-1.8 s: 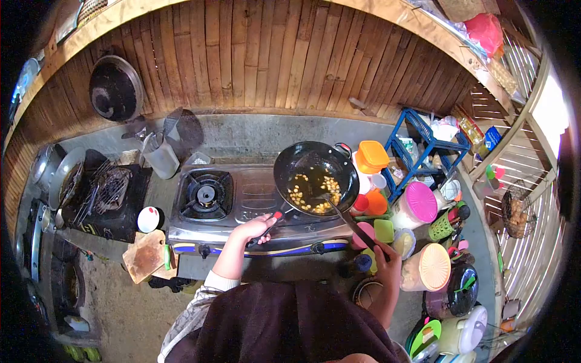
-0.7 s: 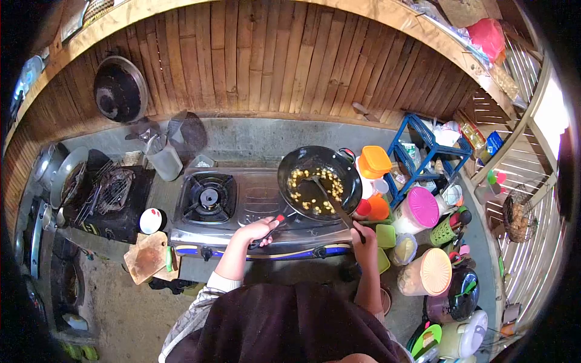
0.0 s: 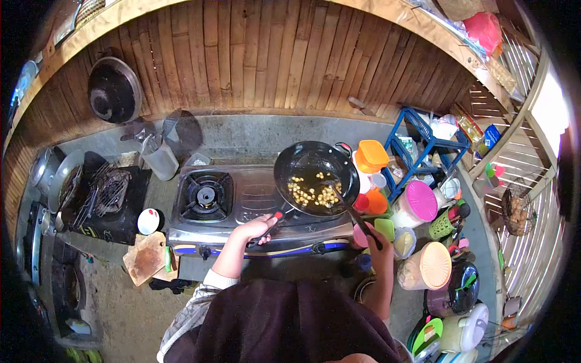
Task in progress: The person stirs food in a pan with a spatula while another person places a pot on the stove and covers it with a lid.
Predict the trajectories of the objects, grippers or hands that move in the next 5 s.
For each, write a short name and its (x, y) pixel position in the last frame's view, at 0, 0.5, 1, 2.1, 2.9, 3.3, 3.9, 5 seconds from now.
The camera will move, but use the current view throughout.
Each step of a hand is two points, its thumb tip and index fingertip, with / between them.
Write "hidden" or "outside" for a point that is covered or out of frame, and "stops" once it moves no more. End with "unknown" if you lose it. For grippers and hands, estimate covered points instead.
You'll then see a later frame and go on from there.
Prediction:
metal spatula with dark handle: (352, 214) (367, 232) (369, 233) (340, 200) (366, 235) (371, 235) (353, 226) (340, 209)
right hand: (369, 236)/(370, 229) (392, 254)/(392, 246) (394, 256)/(395, 248) (353, 222)/(354, 216) (391, 260)/(391, 254) (400, 262)/(400, 256) (376, 252)/(378, 243) (352, 237)/(356, 225)

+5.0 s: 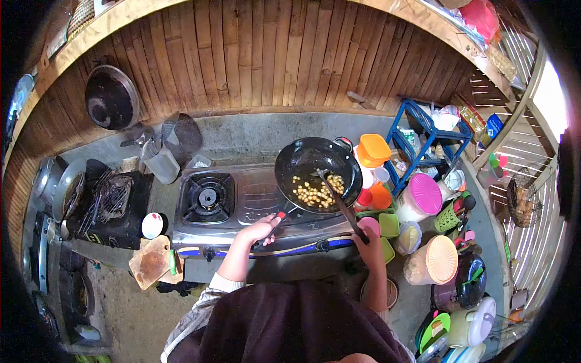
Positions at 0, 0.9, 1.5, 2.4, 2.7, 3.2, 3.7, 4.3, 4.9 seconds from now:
metal spatula with dark handle: (342, 206) (377, 232) (370, 231) (330, 191) (341, 196) (360, 221) (382, 230) (362, 219) (340, 188)
right hand: (355, 234)/(359, 222) (403, 261)/(407, 249) (395, 258)/(400, 247) (343, 216)/(347, 205) (354, 217)/(357, 207) (384, 248)/(388, 238) (409, 256)/(411, 245) (386, 244)/(388, 234) (353, 213)/(357, 202)

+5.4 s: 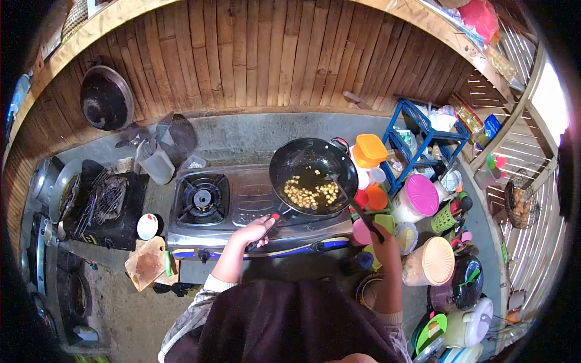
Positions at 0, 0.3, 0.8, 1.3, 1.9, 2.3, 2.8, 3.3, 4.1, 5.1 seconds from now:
metal spatula with dark handle: (356, 208) (362, 223) (381, 230) (351, 224) (325, 194) (331, 187) (350, 212) (358, 234) (349, 227) (333, 196)
right hand: (371, 231)/(375, 220) (385, 247)/(388, 235) (406, 256)/(410, 243) (375, 248)/(379, 237) (340, 215)/(344, 203) (343, 208)/(348, 198) (368, 238)/(373, 227) (384, 259)/(387, 248) (368, 254)/(372, 244) (344, 219)/(349, 208)

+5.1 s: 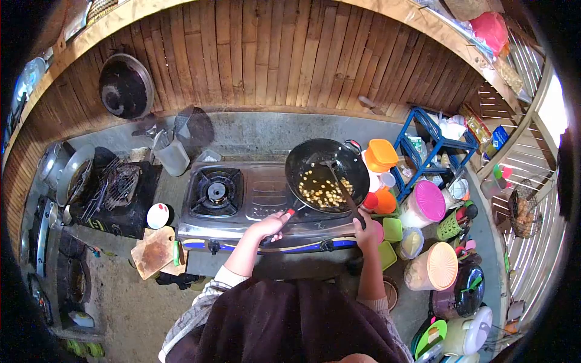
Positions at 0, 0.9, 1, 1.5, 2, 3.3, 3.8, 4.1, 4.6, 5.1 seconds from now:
metal spatula with dark handle: (346, 195) (370, 236) (371, 237) (373, 235) (376, 230) (367, 224) (368, 223) (369, 219) (365, 216) (364, 215)
right hand: (355, 218)/(361, 207) (389, 264)/(393, 253) (391, 265)/(395, 253) (393, 265)/(396, 255) (393, 260)/(398, 249) (385, 251)/(389, 240) (385, 248)/(389, 238) (386, 246)/(390, 237) (380, 241)/(383, 232) (378, 239)/(381, 231)

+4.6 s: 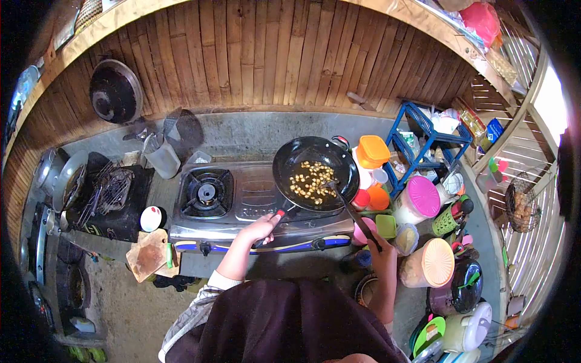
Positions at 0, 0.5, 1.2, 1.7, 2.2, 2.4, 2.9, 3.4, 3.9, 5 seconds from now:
metal spatula with dark handle: (354, 214) (353, 213) (348, 199) (346, 197) (353, 205) (358, 217) (367, 227) (352, 221) (330, 198) (367, 215)
right hand: (370, 239)/(373, 230) (368, 238)/(371, 229) (361, 225)/(364, 215) (358, 221)/(362, 212) (367, 228)/(369, 219) (377, 239)/(380, 232) (395, 252)/(396, 245) (373, 247)/(377, 237) (335, 230)/(342, 214) (395, 232)/(395, 227)

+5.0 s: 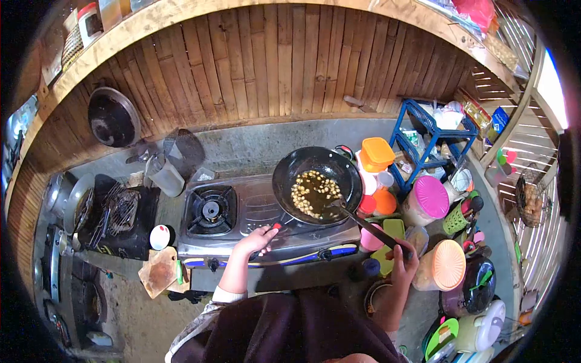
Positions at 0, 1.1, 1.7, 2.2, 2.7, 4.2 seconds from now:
metal spatula with dark handle: (368, 227) (324, 208) (345, 215) (367, 236) (344, 218) (366, 231)
right hand: (398, 243)/(398, 238) (338, 233)/(342, 221) (364, 237)/(366, 230) (394, 252)/(395, 247) (361, 241)/(363, 233) (402, 246)/(399, 245)

